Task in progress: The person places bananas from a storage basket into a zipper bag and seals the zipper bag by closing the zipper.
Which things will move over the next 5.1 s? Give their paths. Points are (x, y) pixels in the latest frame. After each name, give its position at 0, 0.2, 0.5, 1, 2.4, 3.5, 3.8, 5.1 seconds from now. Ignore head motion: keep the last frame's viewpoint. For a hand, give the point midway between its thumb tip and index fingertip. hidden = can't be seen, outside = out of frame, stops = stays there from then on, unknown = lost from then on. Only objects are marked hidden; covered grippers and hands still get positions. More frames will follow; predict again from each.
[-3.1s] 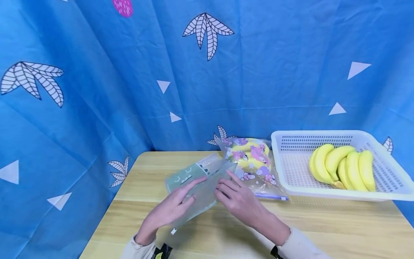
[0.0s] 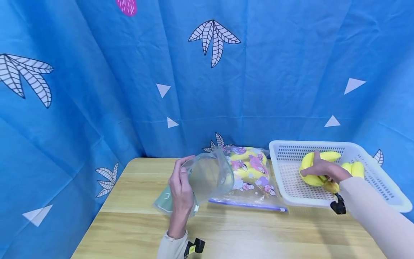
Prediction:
green-printed clear zipper bag: (201, 181) (201, 182) (200, 182) (205, 184) (203, 187) (191, 184) stops
bunch of yellow bananas: (316, 167) (317, 162) (320, 160) (290, 180) (233, 197) (197, 189) (195, 184) (195, 182)
bunch of yellow bananas: (353, 171) (353, 171) (353, 171) (353, 171) (353, 171) (353, 171) (353, 171) (347, 182)
left hand: (185, 162) (187, 162) (188, 164) (194, 164) (201, 167) (184, 173) stops
right hand: (310, 160) (314, 154) (323, 153) (301, 178) (236, 194) (196, 194) (192, 188) (341, 166)

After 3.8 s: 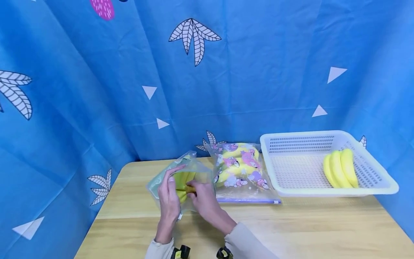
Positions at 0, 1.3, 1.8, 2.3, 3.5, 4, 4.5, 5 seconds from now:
bunch of yellow bananas: (183, 185) (169, 166) stops
bunch of yellow bananas: (340, 168) (335, 171) (334, 168) (333, 165) (200, 190) (195, 193) (191, 194) (178, 184)
left hand: (174, 173) (173, 174) (172, 173) (173, 173) (180, 172) (179, 180) (171, 196) (168, 200)
right hand: (184, 189) (330, 156) unknown

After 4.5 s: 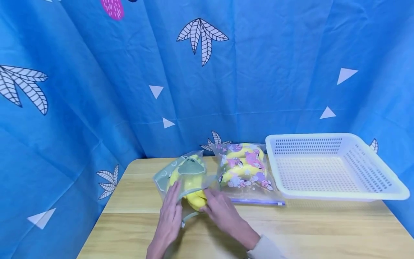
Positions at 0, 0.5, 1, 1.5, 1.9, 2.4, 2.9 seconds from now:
bunch of yellow bananas: (195, 191) (183, 181) (184, 178) (181, 182) stops
left hand: (175, 193) (173, 197) (174, 198) (163, 215) (167, 221) (166, 223) (148, 227)
right hand: (196, 199) (184, 197) (187, 196) (188, 219) (174, 224) (170, 226) (207, 198)

